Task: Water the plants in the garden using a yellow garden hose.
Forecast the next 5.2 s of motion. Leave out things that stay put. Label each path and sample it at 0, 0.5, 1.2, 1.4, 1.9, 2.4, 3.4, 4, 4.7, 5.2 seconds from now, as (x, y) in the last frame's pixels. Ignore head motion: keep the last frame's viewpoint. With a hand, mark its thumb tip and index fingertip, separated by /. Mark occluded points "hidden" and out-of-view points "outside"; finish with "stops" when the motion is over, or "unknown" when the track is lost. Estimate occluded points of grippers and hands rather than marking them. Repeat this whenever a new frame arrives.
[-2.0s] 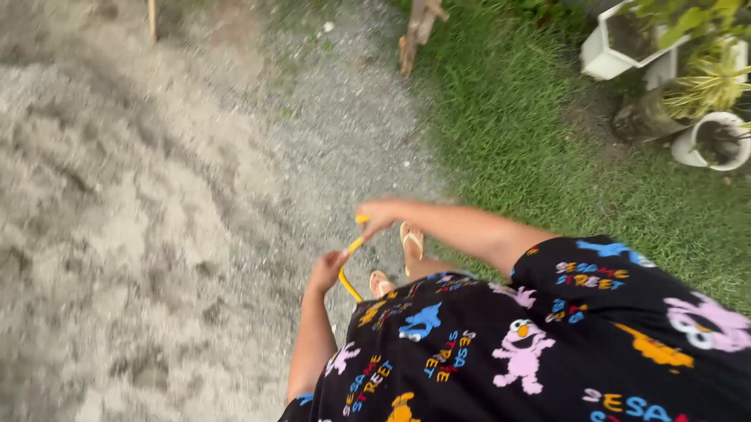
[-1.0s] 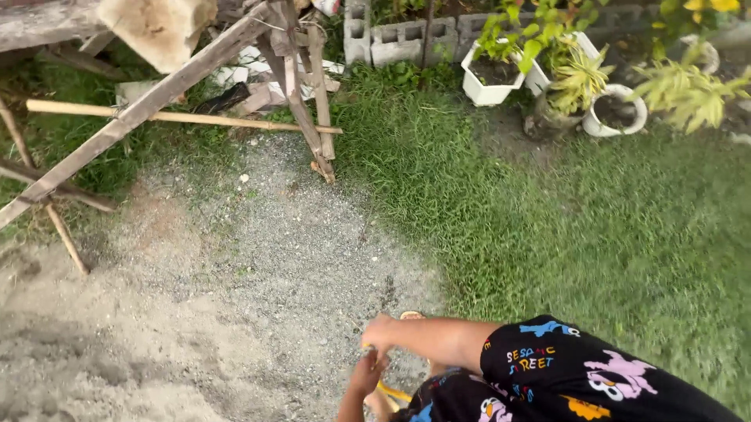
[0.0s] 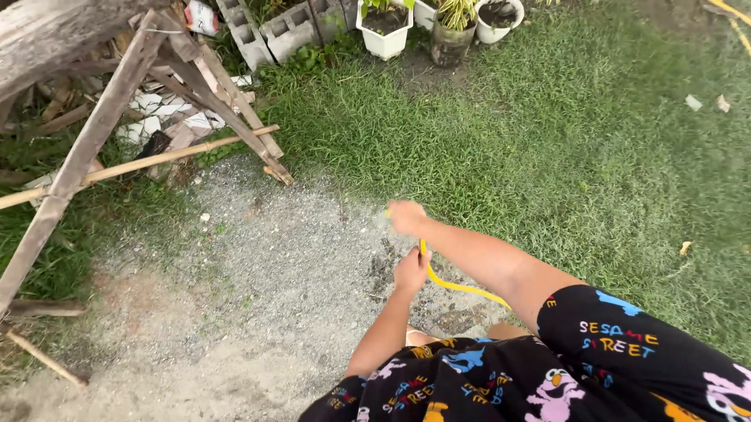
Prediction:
yellow garden hose: (444, 282) (456, 273) (402, 271) (370, 276) (352, 289) (278, 354) (270, 406) outside outside (126, 412)
left hand: (430, 253)/(422, 257) (441, 230)/(431, 213) (307, 223)/(312, 226) (231, 265)/(240, 260) (186, 301)/(175, 288) (125, 384)/(120, 361) outside outside outside outside
right hand: (398, 221)/(394, 212) (414, 189)/(419, 176) (422, 282)/(427, 277) (405, 273)/(408, 266) (385, 280)/(384, 273) (345, 322)/(343, 312) (326, 332)/(323, 322) (258, 340)/(272, 324) (212, 367)/(225, 351) (222, 360)/(245, 345)

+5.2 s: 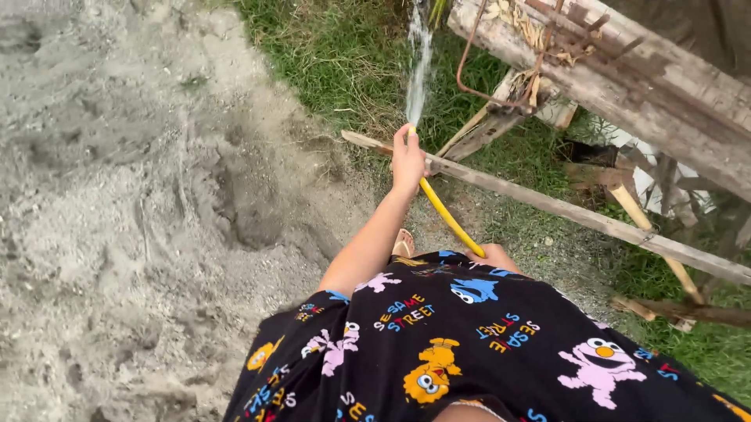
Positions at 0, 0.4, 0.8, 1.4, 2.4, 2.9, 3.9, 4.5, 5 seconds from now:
yellow garden hose: (446, 216) (447, 217) (447, 223) (453, 241) (442, 234) (444, 236) (440, 231) (435, 217) (432, 224)
left hand: (412, 132)/(411, 124) (413, 132)/(410, 123) (439, 137)/(438, 129) (442, 143)/(442, 137) (419, 132)/(416, 126) (415, 140)/(412, 137) (415, 146)/(411, 142) (411, 141)/(406, 137) (416, 142)/(411, 136)
right hand: (465, 251)/(474, 259) (462, 252)/(470, 261) (456, 265)/(459, 268) (456, 269)/(459, 270) (445, 264)/(448, 269) (449, 264)/(452, 271) (451, 268)/(452, 275) (449, 268)/(450, 266) (439, 268)/(441, 269)

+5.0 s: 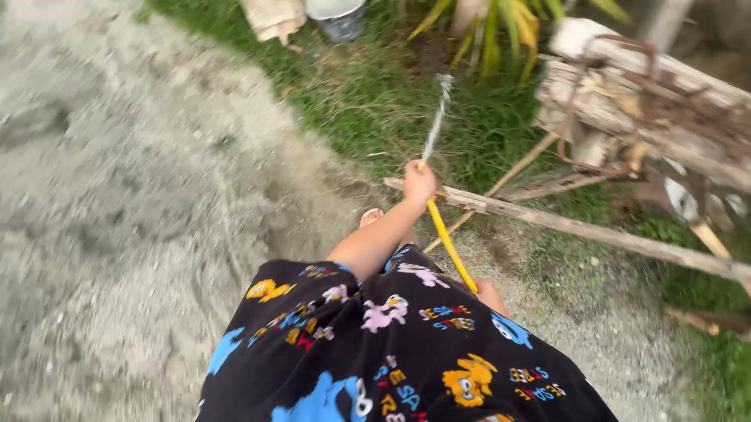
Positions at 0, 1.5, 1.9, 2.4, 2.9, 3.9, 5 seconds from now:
yellow garden hose: (448, 244) (454, 244) (458, 243) (459, 235) (459, 222) (455, 225) (451, 227)
left hand: (426, 166)/(421, 162) (442, 172)/(441, 167) (443, 166)/(439, 158) (447, 162)/(444, 156) (449, 161)/(448, 156) (442, 162)/(441, 158) (435, 166)/(434, 164)
right hand: (459, 288)/(461, 289) (455, 269)/(458, 272) (464, 247)/(459, 268) (464, 235)/(458, 260) (466, 236)/(463, 263) (464, 237)/(464, 268) (461, 238)/(461, 270)

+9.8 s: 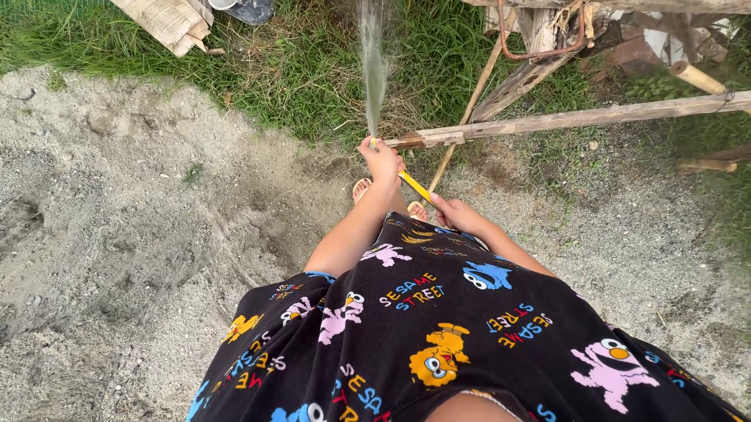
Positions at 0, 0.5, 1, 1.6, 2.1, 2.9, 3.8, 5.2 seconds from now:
yellow garden hose: (419, 188) (418, 187) (416, 188) (420, 196) (430, 180) (485, 236) (477, 240) (413, 186)
left hand: (379, 139)/(377, 138) (378, 139)/(376, 138) (377, 141)/(375, 140) (381, 147)/(377, 144) (405, 140)/(398, 138) (397, 145)/(398, 149) (378, 153)/(375, 152) (389, 149)/(385, 149)
right hand: (434, 194)/(444, 225) (433, 194)/(445, 225) (432, 195)/(444, 226) (434, 202)/(442, 231) (437, 187)/(436, 197) (435, 180)/(435, 209) (413, 189)/(420, 217) (420, 189)/(430, 217)

